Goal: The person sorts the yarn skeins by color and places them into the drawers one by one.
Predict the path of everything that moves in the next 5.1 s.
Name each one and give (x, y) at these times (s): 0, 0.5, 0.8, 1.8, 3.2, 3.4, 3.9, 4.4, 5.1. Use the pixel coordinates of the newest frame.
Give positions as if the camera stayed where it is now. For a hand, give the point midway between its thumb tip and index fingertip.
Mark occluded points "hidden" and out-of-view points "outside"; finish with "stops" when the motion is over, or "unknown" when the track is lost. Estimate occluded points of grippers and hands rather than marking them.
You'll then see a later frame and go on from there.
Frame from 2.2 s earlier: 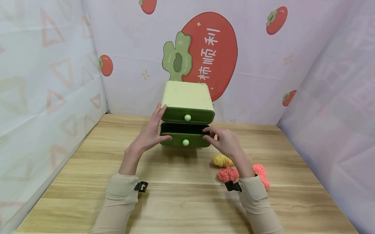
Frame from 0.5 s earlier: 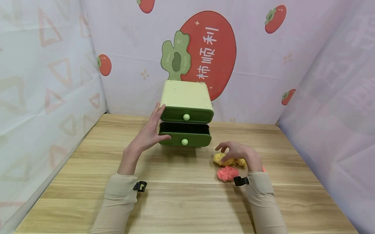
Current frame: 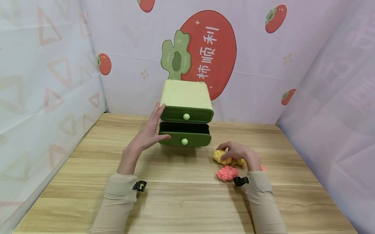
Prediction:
yellow yarn skein: (223, 157) (224, 155) (224, 152) (219, 133) (183, 124) (180, 124) (176, 126) (171, 131) (171, 131)
right hand: (219, 157) (220, 154) (218, 150) (218, 134) (183, 123) (179, 123) (174, 127) (181, 128) (200, 129)

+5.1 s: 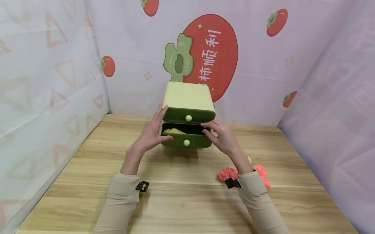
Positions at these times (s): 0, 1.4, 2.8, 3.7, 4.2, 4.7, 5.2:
yellow yarn skein: (249, 161) (249, 161) (244, 160) (239, 155) (236, 152) (233, 146) (222, 135)
right hand: (203, 130) (234, 146) (241, 160) (238, 155) (236, 152) (234, 147) (223, 136)

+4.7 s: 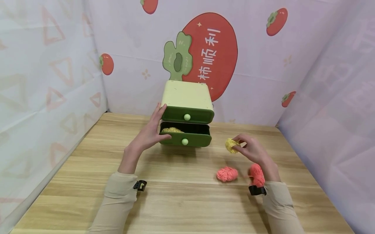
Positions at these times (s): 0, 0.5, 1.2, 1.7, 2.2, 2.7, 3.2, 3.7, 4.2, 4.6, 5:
yellow yarn skein: (232, 146) (221, 134) (201, 126) (196, 126) (196, 127) (195, 128) (197, 131) stops
right hand: (232, 146) (222, 135) (202, 128) (195, 128) (196, 128) (196, 129) (195, 128) (193, 131) (186, 142) stops

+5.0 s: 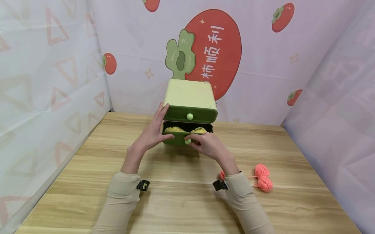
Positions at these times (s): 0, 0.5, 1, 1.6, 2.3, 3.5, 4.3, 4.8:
green middle drawer with round knob: (187, 138) (187, 136) (188, 131) stops
green bottom drawer with round knob: hidden hidden (185, 140) (185, 140) (185, 140) (186, 147) (185, 154) (185, 156)
left hand: (171, 121) (170, 120) (168, 117) (166, 115) stops
right hand: (188, 144) (188, 140) (188, 134) (189, 131) (185, 142) (185, 152) (184, 160) (185, 163)

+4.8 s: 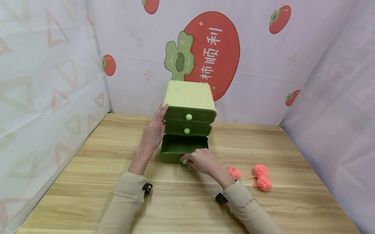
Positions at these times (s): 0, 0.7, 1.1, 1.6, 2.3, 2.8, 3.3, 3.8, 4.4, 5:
small coral pink yarn skein: (234, 173) (234, 173) (234, 173) (234, 173) (234, 173) (233, 180) (229, 176) (219, 165) (206, 153) (191, 147)
right hand: (184, 163) (187, 161) (198, 159) (213, 160) (226, 172) (228, 179) (225, 174) (218, 164) (206, 154) (190, 147)

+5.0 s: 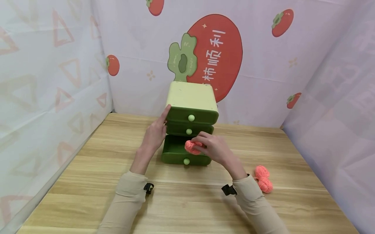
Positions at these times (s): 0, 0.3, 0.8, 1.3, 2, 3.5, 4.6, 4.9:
small coral pink yarn skein: (194, 147) (187, 145) (179, 147) (176, 150) stops
larger coral pink yarn skein: (264, 179) (264, 179) (264, 179) (264, 179) (264, 179) (264, 179) (271, 187) (269, 186)
right hand: (192, 147) (185, 145) (177, 146) (180, 145) (197, 148) (249, 164) (264, 180) (266, 181)

